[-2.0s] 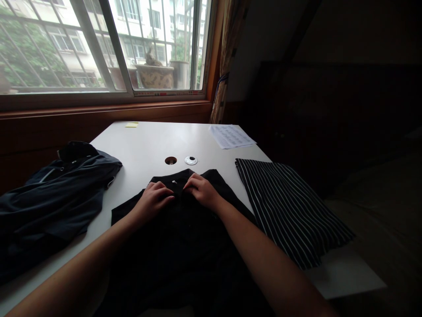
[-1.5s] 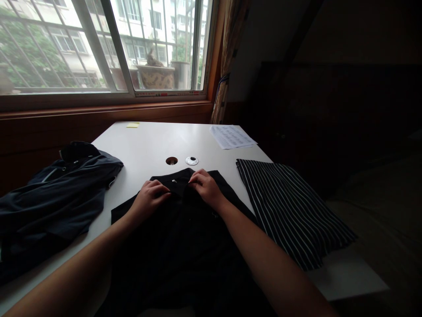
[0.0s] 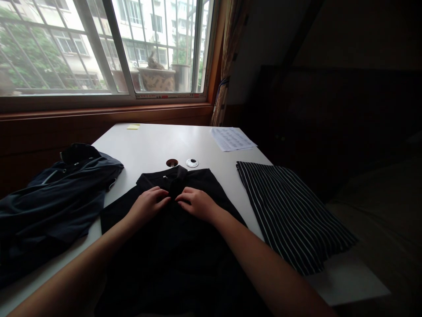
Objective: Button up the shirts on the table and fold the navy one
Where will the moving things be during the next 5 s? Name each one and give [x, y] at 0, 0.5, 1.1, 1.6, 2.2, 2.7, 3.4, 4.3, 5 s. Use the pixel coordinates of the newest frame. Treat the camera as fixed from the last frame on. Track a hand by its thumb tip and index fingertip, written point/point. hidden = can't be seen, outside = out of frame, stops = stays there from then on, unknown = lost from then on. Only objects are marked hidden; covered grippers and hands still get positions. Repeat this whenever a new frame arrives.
left hand: [171, 198]/[170, 198] [170, 204]/[165, 205] [171, 203]/[165, 205] [171, 204]/[167, 205] [172, 203]/[161, 205] [171, 198]/[168, 197] [172, 201]/[169, 199] [171, 205]/[166, 203] [170, 206]/[166, 203]

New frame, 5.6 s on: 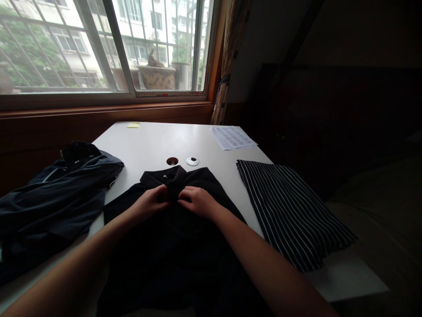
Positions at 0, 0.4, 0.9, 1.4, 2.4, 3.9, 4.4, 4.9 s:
right hand: [180, 203]/[180, 201] [179, 202]/[180, 201] [180, 202]/[174, 198] [180, 204]/[173, 201] [181, 204]/[173, 201] [180, 206]/[172, 202] [168, 214]/[175, 202] [180, 200]/[183, 200]

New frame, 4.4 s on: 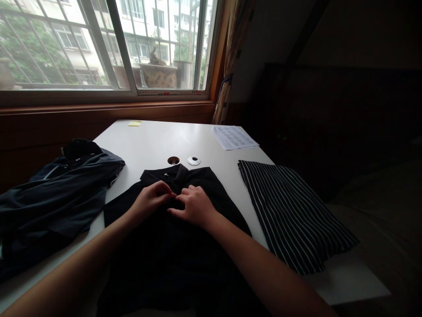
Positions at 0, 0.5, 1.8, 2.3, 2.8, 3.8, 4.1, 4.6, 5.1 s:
left hand: [172, 194]/[170, 194] [171, 199]/[173, 197] [168, 198]/[169, 196] [178, 203]/[182, 203] [179, 209]/[184, 202] [178, 207]/[180, 206] [179, 205]/[180, 205] [182, 205]/[182, 195] [181, 207]/[177, 204]
right hand: [169, 213]/[176, 202] [182, 200]/[184, 200] [181, 211]/[185, 211] [184, 206]/[187, 209] [185, 210]/[187, 212] [185, 210]/[182, 209] [183, 208]/[183, 210] [186, 204]/[186, 206] [189, 199]/[189, 200]

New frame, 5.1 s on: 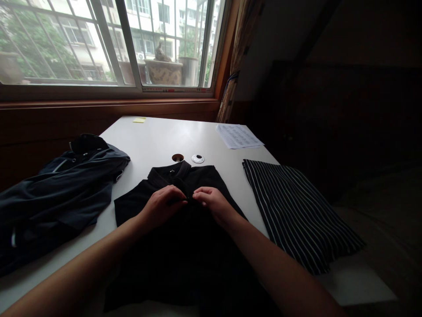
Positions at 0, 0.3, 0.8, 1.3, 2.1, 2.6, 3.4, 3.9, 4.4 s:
black collared shirt: [182, 238] [182, 235] [181, 235] [179, 238] [177, 237] [167, 229] [148, 246] [83, 208] [59, 194]
left hand: [185, 204]/[182, 201] [180, 197]/[176, 198] [160, 176]/[153, 176] [181, 208]/[181, 175] [161, 187]/[164, 180] [144, 166]/[146, 160] [142, 180]/[145, 163] unknown
right hand: [194, 196]/[193, 197] [201, 187]/[203, 189] [197, 202]/[195, 191] [204, 188]/[200, 187] [197, 218]/[187, 200] [213, 178]/[216, 175] [222, 171]/[220, 169] [212, 180]/[208, 179] [211, 182]/[206, 181]

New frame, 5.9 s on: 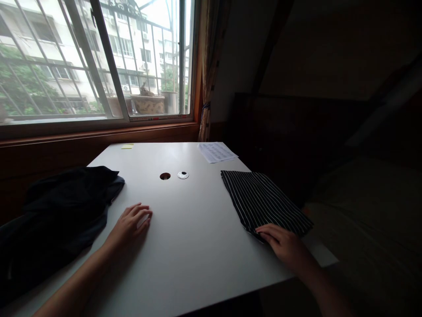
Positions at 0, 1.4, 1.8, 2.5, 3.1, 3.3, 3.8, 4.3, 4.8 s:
black shirt with white stripes: [264, 204] hidden [182, 223] [241, 215] [206, 210] [195, 205] [191, 207] [197, 204] [201, 202]
left hand: [148, 220]/[152, 214] [174, 219]/[181, 212] unknown

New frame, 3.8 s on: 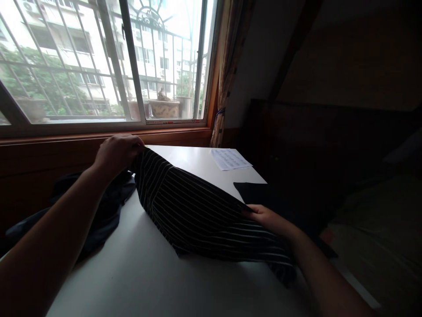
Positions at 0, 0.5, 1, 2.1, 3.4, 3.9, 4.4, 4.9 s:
black shirt with white stripes: [201, 216] [207, 213] [212, 213] [217, 221] [203, 221] [205, 221] stops
left hand: [143, 148]/[143, 147] [151, 159]/[151, 155] [148, 211]/[148, 210] [130, 215]/[145, 217] [151, 248]/[161, 242] [170, 231]/[174, 228] [175, 225]/[175, 225] [173, 225]/[173, 226]
right hand: [244, 212]/[239, 216] [196, 248]/[192, 227] [194, 224]/[193, 227] unknown

